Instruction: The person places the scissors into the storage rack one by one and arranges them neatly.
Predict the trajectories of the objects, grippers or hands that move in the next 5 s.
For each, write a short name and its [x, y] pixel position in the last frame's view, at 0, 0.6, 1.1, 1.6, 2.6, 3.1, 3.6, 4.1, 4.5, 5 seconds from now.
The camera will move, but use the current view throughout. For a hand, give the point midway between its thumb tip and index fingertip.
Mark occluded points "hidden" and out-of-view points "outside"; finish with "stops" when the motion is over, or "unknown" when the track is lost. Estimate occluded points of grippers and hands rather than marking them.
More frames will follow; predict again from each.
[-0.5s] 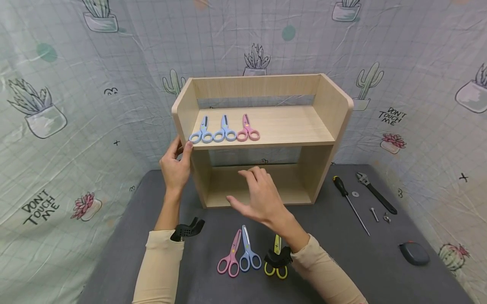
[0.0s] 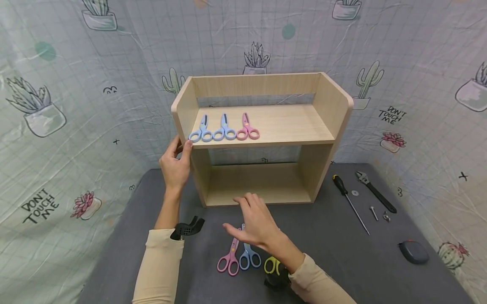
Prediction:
pink craft scissors: [231, 254] [231, 254] [232, 254] [229, 252] [226, 246] [227, 243] [231, 232] [234, 219] [237, 206] [241, 190]
right hand: [228, 214] [227, 243] [231, 264] [227, 264] [224, 257] [226, 257] [229, 242] [232, 229] [236, 218] [240, 204]

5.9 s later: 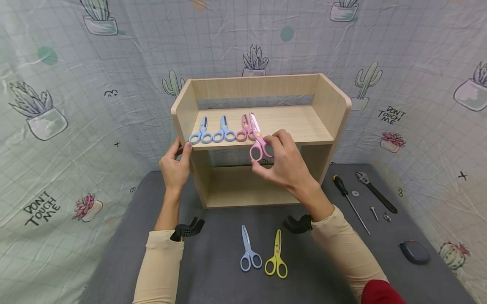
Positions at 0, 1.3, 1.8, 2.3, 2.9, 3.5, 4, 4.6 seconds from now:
pink craft scissors: [259, 140] [268, 127] stops
right hand: [258, 152] [267, 134] [266, 133] [267, 132] [267, 134] [258, 160] [249, 190] [246, 224]

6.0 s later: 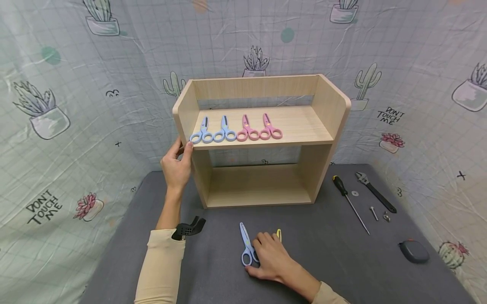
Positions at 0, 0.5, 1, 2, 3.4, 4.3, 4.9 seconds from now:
light blue craft scissors: [248, 247] [248, 247] [249, 244] [252, 220] [281, 146] [294, 127] [291, 126]
right hand: [248, 259] [249, 259] [250, 255] [252, 231] [283, 159] [294, 131] [290, 131]

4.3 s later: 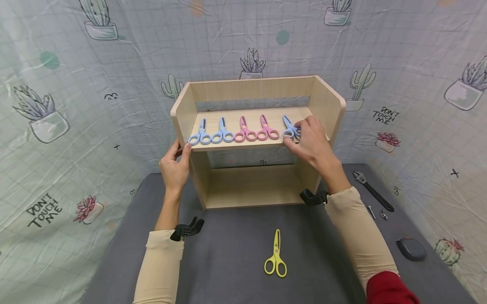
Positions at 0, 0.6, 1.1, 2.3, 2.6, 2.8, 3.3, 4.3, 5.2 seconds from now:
right hand: [291, 132] [287, 132] [287, 128] [288, 148] [281, 171] [274, 188] [267, 222] [269, 261] [273, 264]

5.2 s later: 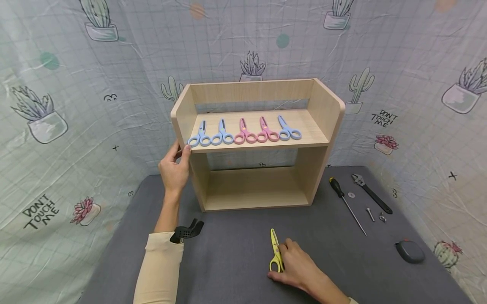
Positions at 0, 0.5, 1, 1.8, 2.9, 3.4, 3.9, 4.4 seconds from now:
yellow craft scissors: [277, 253] [278, 251] [275, 243] [271, 218] [306, 153] [313, 138] stops
right hand: [273, 266] [279, 266] [275, 256] [272, 230] [305, 165] [312, 148] stops

